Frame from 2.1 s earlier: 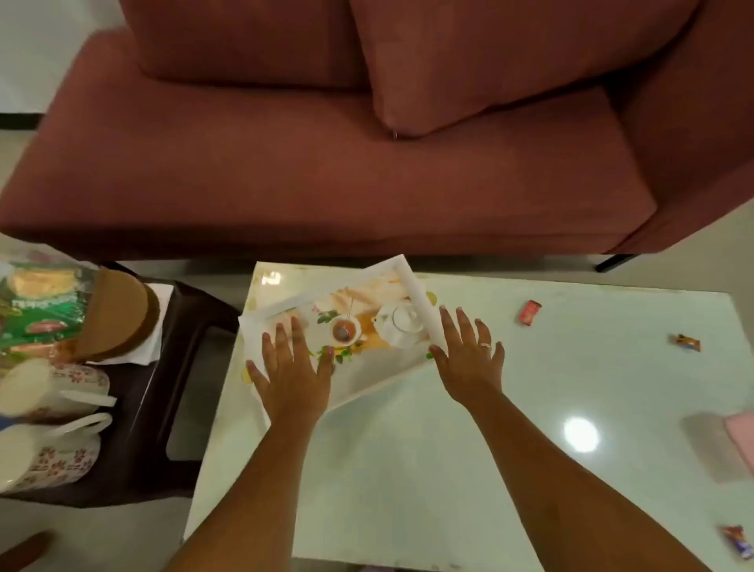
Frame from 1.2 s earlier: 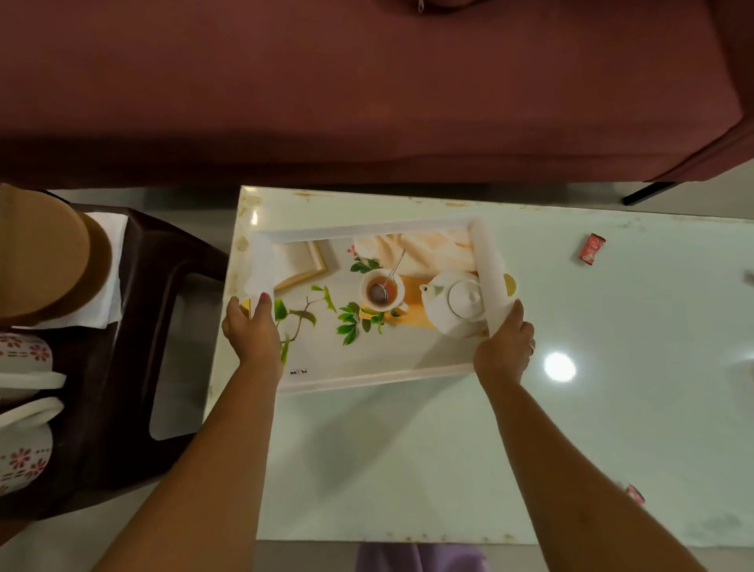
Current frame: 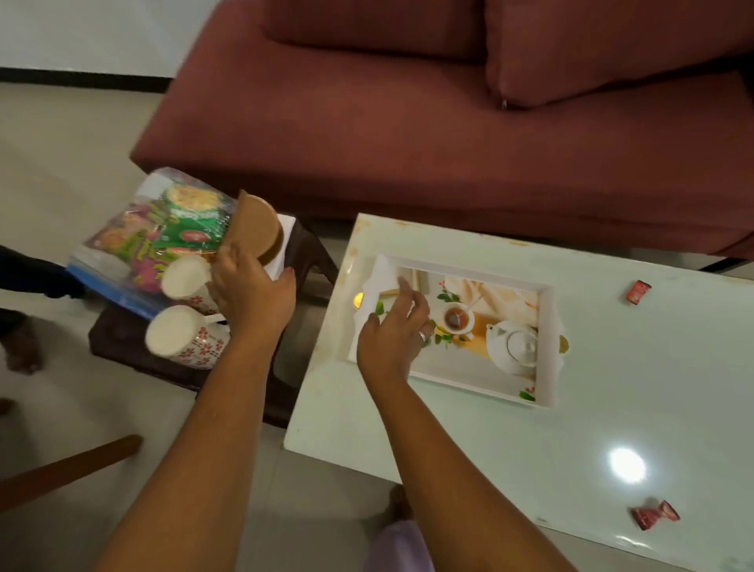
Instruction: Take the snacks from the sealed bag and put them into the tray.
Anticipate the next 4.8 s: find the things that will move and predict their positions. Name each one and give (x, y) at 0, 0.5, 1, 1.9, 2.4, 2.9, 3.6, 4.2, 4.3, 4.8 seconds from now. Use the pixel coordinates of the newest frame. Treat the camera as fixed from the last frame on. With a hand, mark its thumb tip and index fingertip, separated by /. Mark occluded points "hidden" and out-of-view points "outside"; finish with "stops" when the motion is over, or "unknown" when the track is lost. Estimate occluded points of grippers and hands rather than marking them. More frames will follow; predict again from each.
clear zip bag with blue seal: (153, 242) (153, 242) (190, 252) (172, 108) (354, 218) (368, 319) (380, 339) (390, 351) (390, 358) (390, 367)
left hand: (277, 262)/(229, 235) (121, 252)/(71, 263) (150, 262)/(138, 291) (54, 77)/(64, 68) (333, 176)/(334, 185) (394, 272)/(400, 289) (424, 304)/(444, 302) (440, 320)/(442, 334) (438, 294)/(439, 305) (437, 277)/(435, 298)
right hand: (370, 313)/(394, 277) (195, 258)/(194, 241) (165, 241)/(169, 228) (142, 197)/(177, 145) (348, 282)/(353, 263) (416, 290)/(409, 278) (430, 324)/(428, 308) (447, 295)/(440, 292) (441, 300)/(434, 301) (446, 279)/(441, 281)

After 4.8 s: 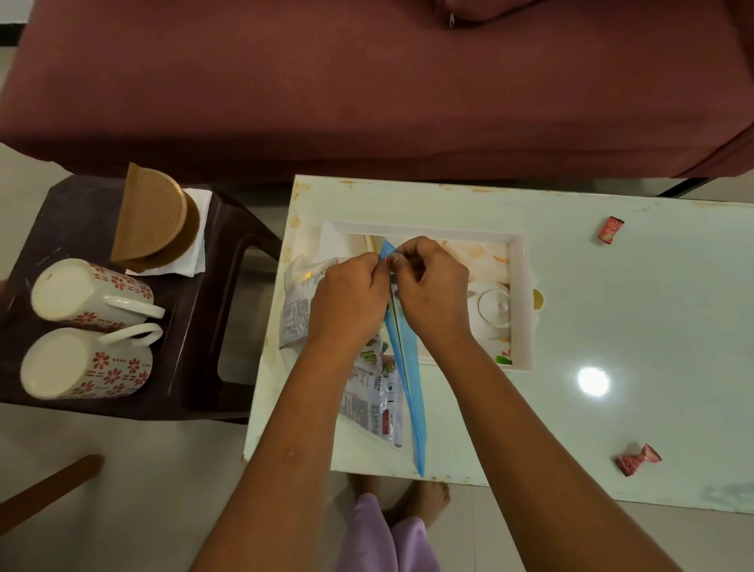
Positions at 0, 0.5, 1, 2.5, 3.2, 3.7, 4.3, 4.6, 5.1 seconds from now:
clear zip bag with blue seal: (356, 348) (360, 351) (363, 345) (372, 286) (369, 268) (389, 281) (356, 291) (352, 290) (371, 269)
pink snack packet: hidden hidden hidden hidden hidden hidden hidden (374, 299) (540, 249)
left hand: (386, 251)/(388, 276) (388, 250)/(380, 265) (388, 242)/(385, 260) (377, 304)/(370, 313) (309, 272)/(308, 281) (360, 277)/(348, 282) (348, 248)/(361, 251) (332, 251)/(339, 257) (338, 211)/(346, 216)
right hand: (399, 252)/(393, 255) (408, 246)/(406, 256) (403, 244)/(404, 253) (403, 292)/(409, 304) (429, 276)/(446, 276) (413, 313)/(372, 281) (367, 320)/(352, 303) (404, 293)/(398, 284) (578, 255)/(561, 262)

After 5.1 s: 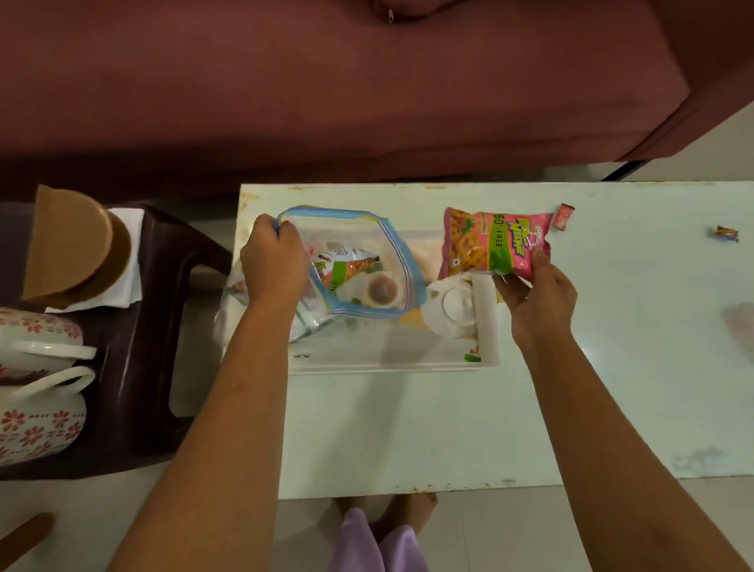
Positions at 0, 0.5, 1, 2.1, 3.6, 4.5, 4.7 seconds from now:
clear zip bag with blue seal: (324, 281) (341, 280) (338, 282) (235, 284) (264, 280) (248, 277) (254, 271)
pink snack packet: (495, 244) (468, 256) (464, 257) (480, 254) stops
pink snack packet: hidden hidden hidden (261, 263) (418, 256) stops
left hand: (281, 222)/(291, 227) (307, 235)/(314, 246) (305, 239)/(313, 244) (217, 245)/(235, 236) (290, 250)/(288, 255) (268, 257)/(270, 255) (241, 241)/(244, 241)
right hand: (532, 247)/(516, 255) (504, 252)/(494, 269) (448, 288)/(475, 250) (251, 264)/(249, 253) (422, 260)/(441, 287) (290, 245)/(263, 253) (276, 279)/(264, 264)

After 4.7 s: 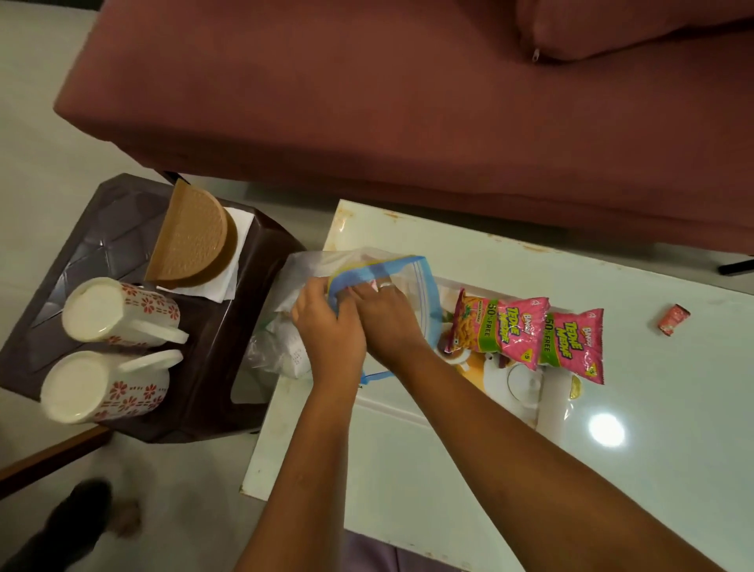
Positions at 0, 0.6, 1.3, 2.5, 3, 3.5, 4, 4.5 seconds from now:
clear zip bag with blue seal: (342, 316) (350, 314) (359, 321) (356, 321) (342, 323) (326, 325) (331, 310) (355, 331)
pink snack packet: hidden (467, 315) (559, 422) (545, 419) (558, 421) stops
green soya sticks packet: hidden hidden hidden hidden hidden (299, 333) (404, 308) (481, 420)
left hand: (338, 286)/(339, 285) (340, 291)/(335, 295) (376, 317)/(369, 315) (377, 322)/(370, 322) unknown
right hand: (355, 317)/(348, 299) (549, 317)/(538, 320) (623, 456)/(613, 456) (518, 409)/(552, 385) unknown

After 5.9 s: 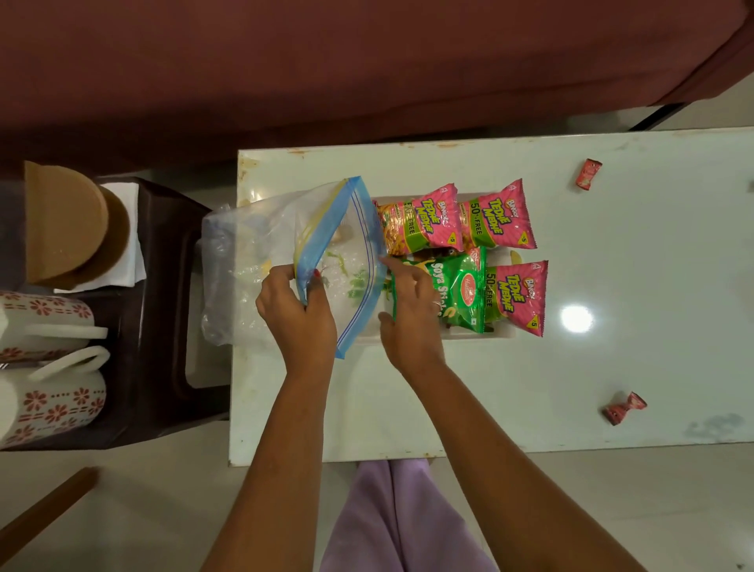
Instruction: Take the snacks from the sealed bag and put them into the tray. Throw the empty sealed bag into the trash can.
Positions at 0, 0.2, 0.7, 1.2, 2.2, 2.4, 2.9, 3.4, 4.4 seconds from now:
clear zip bag with blue seal: (295, 265) (305, 250) (300, 19) hidden hidden hidden hidden hidden outside
left hand: (311, 268)/(301, 267) (318, 259)/(298, 249) (360, 258)/outside unknown
right hand: (389, 317)/(384, 257) (350, 307)/(343, 257) (260, 180)/outside unknown

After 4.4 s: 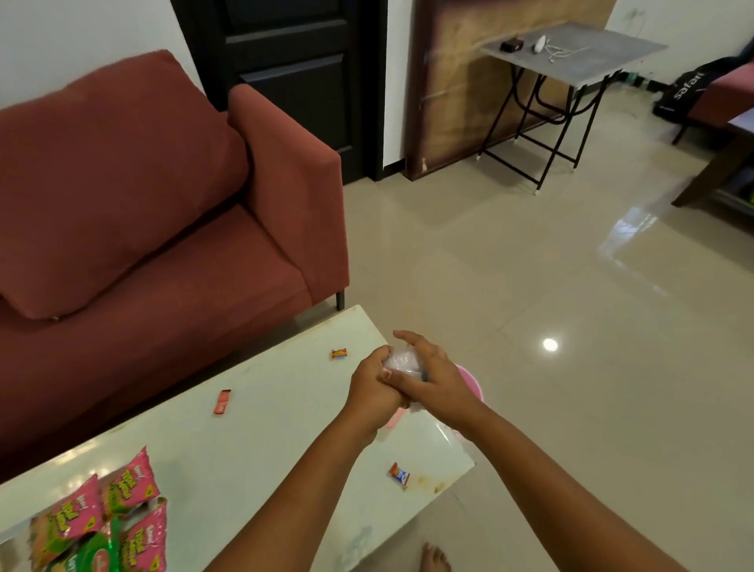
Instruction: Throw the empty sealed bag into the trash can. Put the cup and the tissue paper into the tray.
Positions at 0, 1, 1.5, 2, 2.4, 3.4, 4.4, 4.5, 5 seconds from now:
clear zip bag with blue seal: (403, 366) (461, 393) (443, 397) (446, 402) (440, 391) hidden hidden hidden hidden
left hand: (404, 363)/(408, 359) (445, 398)/(449, 391) (434, 393)/(431, 389) (440, 391)/(438, 384) (422, 380)/(419, 368) outside outside outside outside
right hand: (378, 371)/(390, 329) (463, 392)/(475, 384) (447, 410)/(444, 388) (451, 405)/(443, 395) (448, 371)/(442, 369) outside outside outside outside

